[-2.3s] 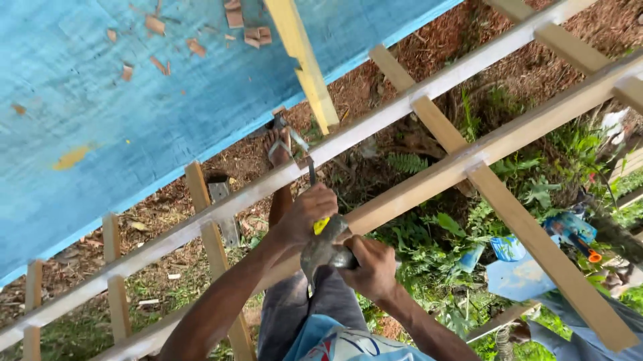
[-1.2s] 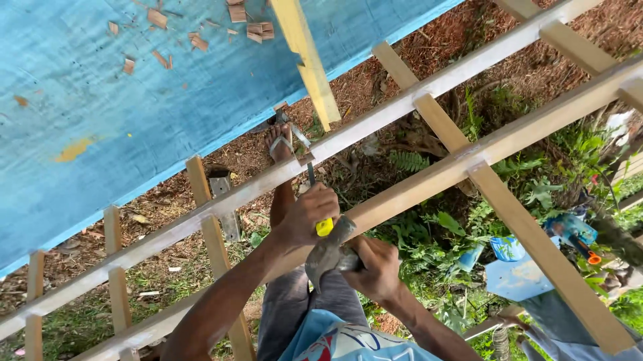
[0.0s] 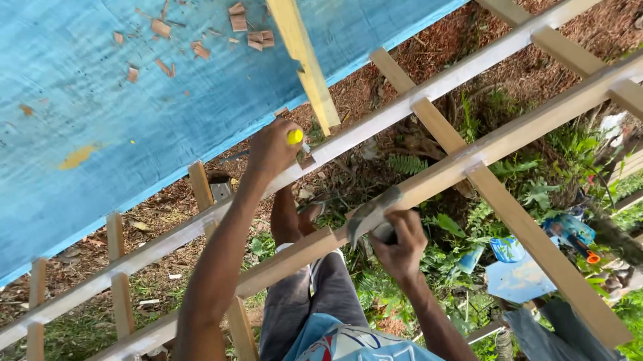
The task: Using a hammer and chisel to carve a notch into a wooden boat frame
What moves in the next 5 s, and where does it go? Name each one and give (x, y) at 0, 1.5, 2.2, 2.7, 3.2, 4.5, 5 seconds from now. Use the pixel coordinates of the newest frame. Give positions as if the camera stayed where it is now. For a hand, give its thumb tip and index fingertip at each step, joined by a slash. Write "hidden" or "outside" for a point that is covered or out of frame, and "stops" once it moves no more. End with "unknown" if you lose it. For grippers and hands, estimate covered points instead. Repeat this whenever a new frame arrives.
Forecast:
claw hammer with dark handle: (382, 227) (374, 126) (323, 90) (320, 78) (313, 73) (332, 97) (331, 92)
chisel with yellow handle: (291, 140) (263, 121) (269, 120) (271, 118) (277, 117) stops
left hand: (306, 145)/(300, 141) (258, 92)/(263, 98) (270, 96)/(273, 101) (274, 99)/(275, 97) (286, 99)/(282, 92) (281, 99)/(285, 103) (286, 101)/(288, 100)
right hand: (374, 229)/(383, 224) (351, 152)/(357, 145) (337, 100)/(326, 86) (333, 74)/(321, 70) (323, 63)/(309, 60) (349, 106)/(335, 94) (345, 88)/(334, 85)

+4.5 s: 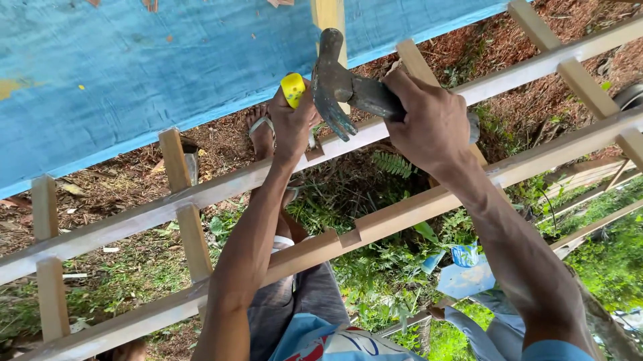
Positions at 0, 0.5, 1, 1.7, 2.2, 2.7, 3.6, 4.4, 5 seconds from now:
claw hammer with dark handle: (382, 100) (385, 96) (361, 111) (372, 94) (379, 59) (337, 111) (355, 89) (350, 91) (372, 94)
chisel with yellow handle: (301, 110) (306, 112) (300, 111) (292, 109) (292, 112) (298, 134) (285, 113) (303, 121) (283, 97)
left hand: (314, 87)/(317, 93) (323, 92)/(322, 91) (330, 108)/(324, 94) (306, 91)/(303, 97) (309, 94)/(305, 102) (319, 110)/(283, 80) (297, 88)/(292, 95) (325, 111)/(322, 106) (296, 67)/(290, 80)
right hand: (398, 115)/(389, 99) (404, 95)/(392, 88) (371, 101)/(362, 98) (391, 100)/(377, 86) (382, 63)/(374, 53) (344, 93)/(340, 95) (377, 93)/(362, 80) (374, 85)/(362, 80) (394, 100)/(379, 90)

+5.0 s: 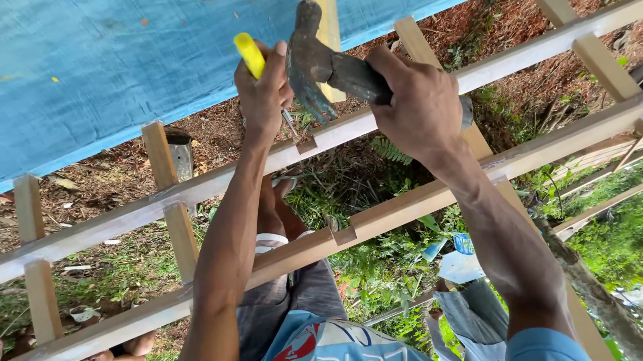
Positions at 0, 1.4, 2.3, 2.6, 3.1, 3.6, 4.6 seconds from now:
claw hammer with dark handle: (367, 81) (359, 5) (329, 102) (356, 65) (352, 56) (351, 105) (359, 62)
chisel with yellow handle: (269, 87) (275, 93) (270, 94) (268, 94) (288, 107) (303, 129) (276, 83)
left hand: (282, 52)/(277, 67) (294, 67)/(285, 83) (309, 98)/(298, 76) (273, 70)/(270, 64) (309, 79)/(308, 93) (318, 108)/(313, 90) (277, 55)/(280, 62)
right hand: (392, 88)/(375, 78) (355, 1)/outside (347, 97)/(326, 96) (376, 72)/(362, 57) (382, 59)/(360, 44) (360, 95)/(357, 91) (379, 60)/(364, 51)

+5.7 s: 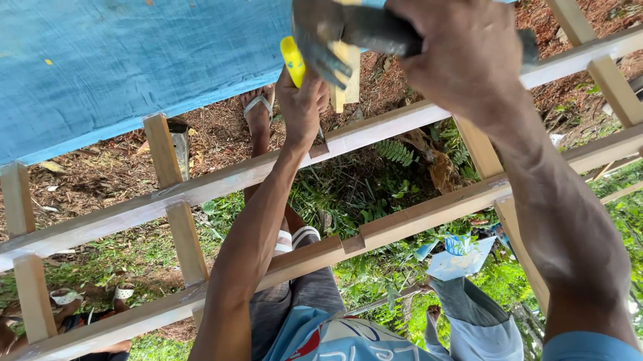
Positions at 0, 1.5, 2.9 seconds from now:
claw hammer with dark handle: (397, 33) (419, 78) (438, 196)
chisel with yellow handle: (304, 90) (290, 135) (210, 52)
left hand: (320, 68)/(322, 70) (322, 145)/(311, 131) (234, 50)/(235, 20)
right hand: (424, 34)/(413, 31) (435, 89)/(426, 74) (418, 201)/(422, 190)

